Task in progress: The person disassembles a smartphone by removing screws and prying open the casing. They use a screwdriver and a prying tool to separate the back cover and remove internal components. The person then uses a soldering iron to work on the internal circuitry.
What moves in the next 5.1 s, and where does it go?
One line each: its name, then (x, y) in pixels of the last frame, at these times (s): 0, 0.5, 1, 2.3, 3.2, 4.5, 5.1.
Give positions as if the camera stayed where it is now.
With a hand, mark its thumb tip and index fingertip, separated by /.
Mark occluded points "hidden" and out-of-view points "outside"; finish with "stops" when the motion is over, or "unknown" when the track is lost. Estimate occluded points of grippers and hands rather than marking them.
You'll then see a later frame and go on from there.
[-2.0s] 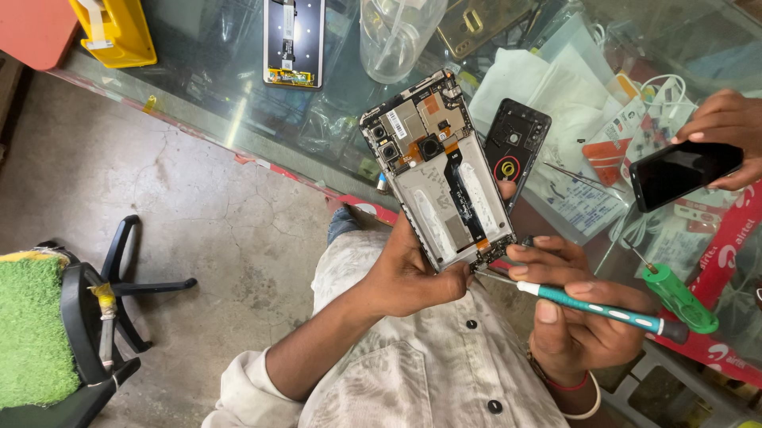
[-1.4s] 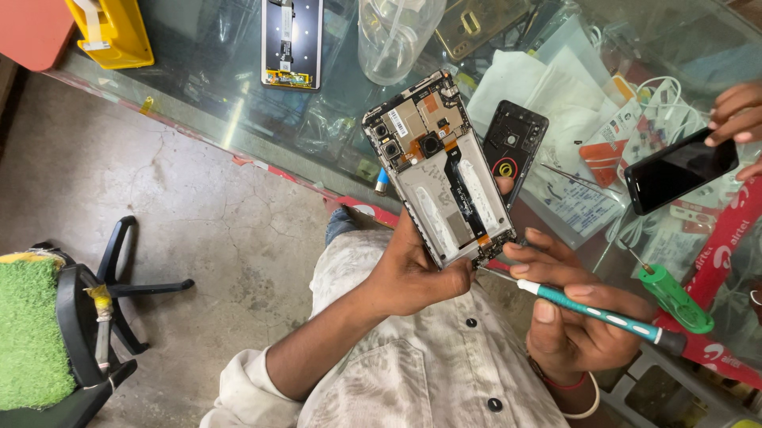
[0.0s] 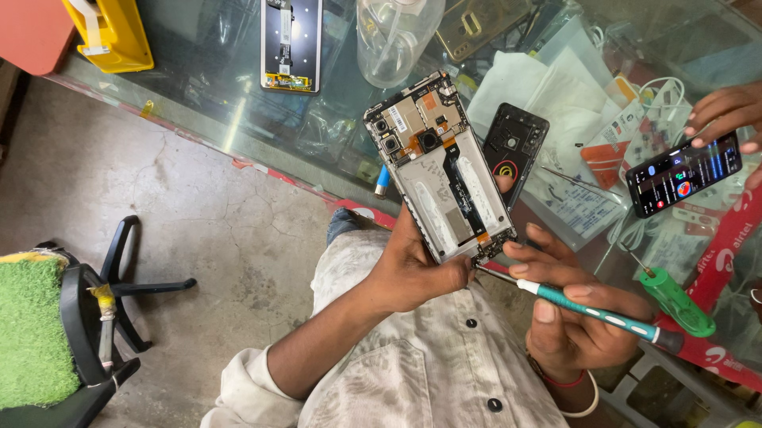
opened smartphone chassis: (439, 170) (441, 168) (440, 168) (441, 172) (426, 174) (408, 170) (431, 170)
teal precision screwdriver: (586, 309) (584, 308) (572, 316) (639, 298) (585, 195) (579, 168) (577, 259)
black bottom speaker cover: hidden hidden hidden (535, 243) (535, 243) hidden (552, 244)
left hand: (470, 266)/(466, 163) (474, 265)/(457, 171) (472, 262)/(457, 169) (458, 270)/(469, 164) (445, 268)/(446, 176) (422, 255)/(441, 169) (438, 255)/(460, 169)
right hand: (547, 296)/(587, 281) (547, 294)/(587, 280) (523, 292)/(571, 282) (612, 292)/(647, 270) (571, 195)/(583, 185) (566, 171)/(581, 154) (540, 255)/(574, 250)

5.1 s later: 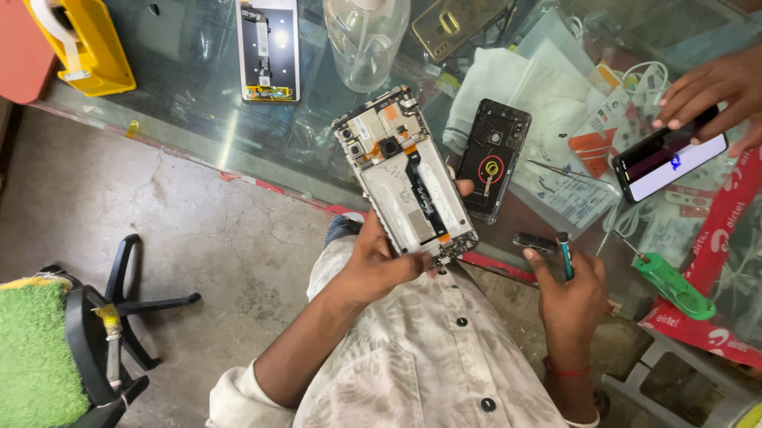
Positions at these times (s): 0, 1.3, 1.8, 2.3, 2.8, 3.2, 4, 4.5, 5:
opened smartphone chassis: (405, 177) (403, 178) (397, 179) (366, 174) (364, 176) (365, 175) (358, 179) (361, 183) (362, 184)
teal precision screwdriver: (566, 256) (526, 361) (542, 351) (548, 329) (525, 343) (514, 348) (545, 354) (550, 363) (557, 361)
black bottom speaker cover: (536, 243) hidden hidden (455, 310) (417, 327) (409, 332) (450, 323) (459, 329) (472, 325)
left hand: (418, 261)/(434, 174) (403, 281)/(448, 165) (394, 286)/(441, 162) (399, 269)/(418, 147) (393, 271)/(422, 156) (396, 267)/(424, 145) (376, 265)/(405, 157) (368, 273)/(418, 158) (373, 282)/(417, 162)
right hand: (529, 253)/(563, 246) (501, 401)/(483, 338) (515, 399)/(499, 334) (462, 319)/(526, 263) (439, 328)/(558, 263) (438, 326)/(568, 280) (479, 327)/(589, 279) (479, 327)/(579, 299) (489, 329)/(595, 305)

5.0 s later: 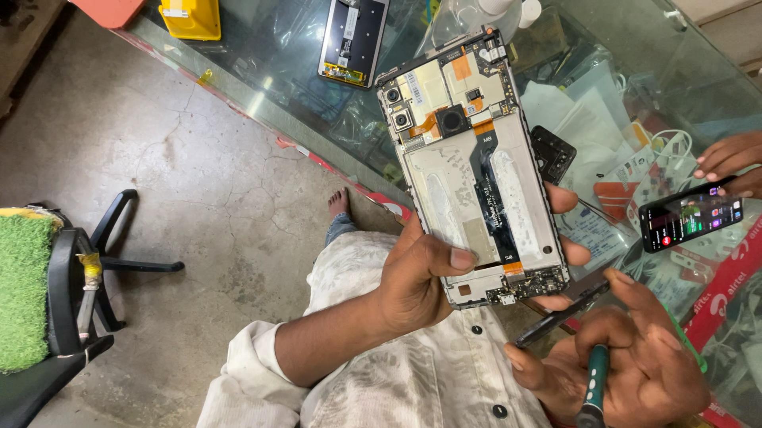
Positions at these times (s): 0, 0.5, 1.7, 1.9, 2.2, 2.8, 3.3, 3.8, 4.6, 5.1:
opened smartphone chassis: (472, 169) (473, 171) (452, 179) (448, 179) (449, 182) (450, 187) (441, 215) (558, 320) (545, 344) (538, 340)
teal precision screwdriver: (596, 377) (600, 380) (587, 379) (592, 378) (584, 376) (553, 360) (582, 347) (693, 355) (650, 398) (663, 412)
black bottom speaker cover: (562, 314) (565, 316) (554, 306) (562, 302) (553, 300) (516, 286) (536, 279) (599, 324) (553, 355) (540, 348)
left hand: (469, 259)/(521, 162) (476, 266)/(526, 167) (411, 241)/(525, 180) (409, 237)/(518, 173) (410, 242)/(522, 178) (413, 252)/(523, 187) (418, 274)/(483, 245) (474, 258)/(490, 211) (518, 374)/(537, 335) (506, 363)/(523, 328)
right hand: (521, 342)/(651, 326) (523, 343)/(649, 323) (510, 344)/(596, 304) (518, 338)/(602, 302) (507, 335)/(590, 300) (483, 325)/(646, 293) (525, 306)/(590, 264) (607, 342)/(608, 312) (551, 368)/(570, 334) (570, 376)/(587, 347)

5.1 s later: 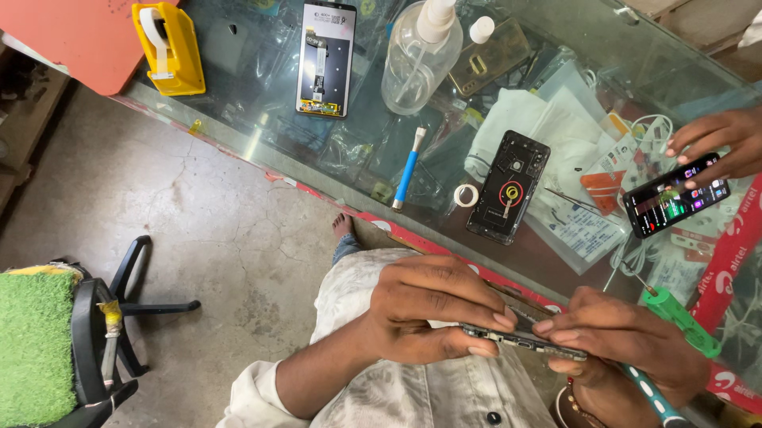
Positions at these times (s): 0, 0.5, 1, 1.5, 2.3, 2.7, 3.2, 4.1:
opened smartphone chassis: (522, 333) (516, 319) (503, 297) (506, 187) (408, 183) (410, 183) (409, 180) (436, 181)
teal precision screwdriver: (649, 390) (639, 338) (608, 331) (574, 263) (564, 233) (529, 222) (537, 227) (552, 266)
black bottom speaker cover: (524, 340) (537, 322) (523, 293) (528, 250) (436, 229) (438, 227) (439, 224) (473, 237)
left hand: (491, 358)/(501, 322) (497, 340)/(501, 308) (508, 312)/(511, 293) (492, 246)/(506, 218) (433, 235)/(435, 226) (435, 235)/(437, 228) (433, 232)/(436, 225) (464, 246)/(467, 241)
right hand: (559, 365)/(572, 334) (577, 333)/(573, 310) (538, 309)/(548, 287) (542, 261)/(542, 251) (547, 228)/(563, 224) (507, 217)/(528, 212) (516, 223)/(542, 218) (531, 258)/(567, 256)

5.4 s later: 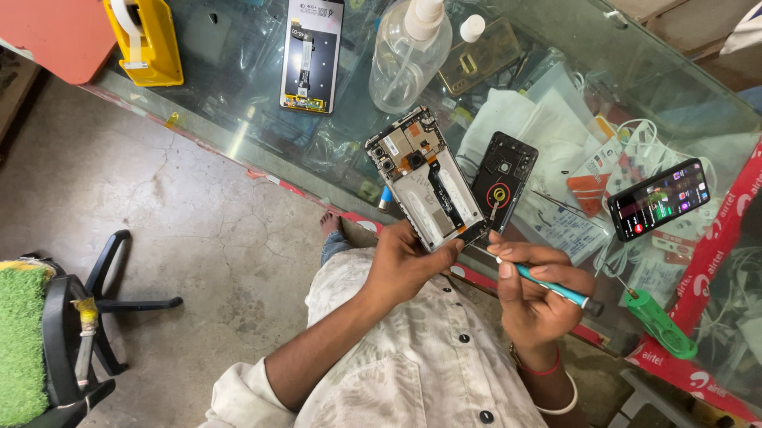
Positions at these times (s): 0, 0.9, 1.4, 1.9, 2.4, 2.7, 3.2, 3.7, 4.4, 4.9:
opened smartphone chassis: (427, 182) (386, 179) (390, 178) (404, 181) (406, 182) (408, 183) (427, 186) stops
teal precision screwdriver: (542, 281) (483, 238) (483, 243) (498, 241) (523, 203) (522, 200) (537, 242) (544, 247) (536, 253) (539, 262)
black bottom speaker cover: (464, 238) (423, 220) (428, 216) (440, 220) (436, 227) (438, 226) (461, 239) (466, 247) stops
left hand: (458, 246)/(459, 239) (423, 225)/(418, 222) (427, 224)/(421, 225) (439, 228)/(437, 225) (434, 233)/(429, 218) (434, 233)/(430, 218) (451, 262)/(451, 225) (454, 277)/(459, 230) (452, 251)/(454, 225) (458, 249)/(456, 221)
right hand: (505, 264)/(540, 264) (466, 250)/(494, 226) (473, 249)/(486, 232) (475, 245)/(542, 235) (500, 206)/(563, 197) (499, 202)/(563, 192) (516, 245)/(610, 226) (520, 247)/(616, 237) (506, 253)/(599, 244) (509, 259)/(608, 258)

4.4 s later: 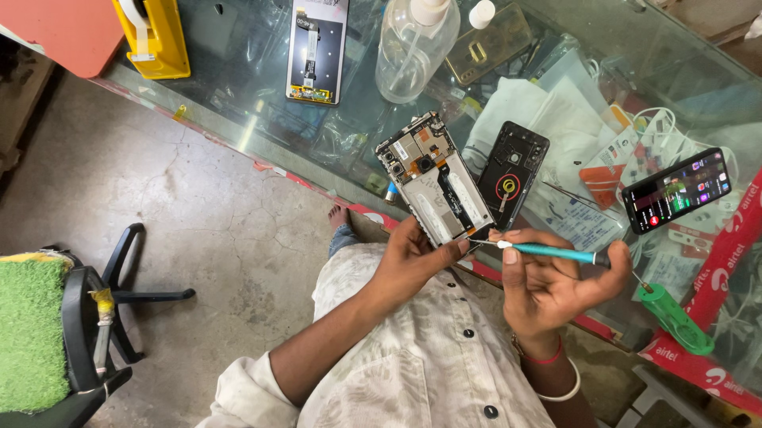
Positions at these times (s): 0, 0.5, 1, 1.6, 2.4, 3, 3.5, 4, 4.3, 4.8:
opened smartphone chassis: (435, 185) (435, 183) (424, 179) (421, 180) (430, 184) (406, 173) (404, 175) (404, 175) (426, 181) (450, 194)
teal precision screwdriver: (542, 250) (545, 259) (518, 244) (510, 243) (619, 255) (594, 232) (535, 208) (531, 211) (567, 264) (531, 299)
black bottom speaker cover: (472, 240) (474, 241) (461, 224) (454, 222) (469, 252) (434, 238) (425, 235) (424, 235) (443, 244) (464, 264)
left hand: (457, 248)/(458, 221) (462, 245)/(460, 217) (457, 243)/(449, 225) (452, 239)/(443, 224) (441, 260)/(452, 198) (415, 223)/(452, 182) (367, 189)/(430, 176) (361, 190)/(431, 178) (384, 189)/(454, 183) (409, 204)/(480, 204)
right hand: (512, 250)/(608, 240) (514, 255)/(616, 256) (511, 249)/(565, 240) (500, 247)/(525, 237) (596, 256)/(681, 244) (562, 227)/(663, 232) (510, 211)/(583, 205) (508, 212)/(581, 205) (530, 263)/(652, 269) (493, 295)/(617, 304)

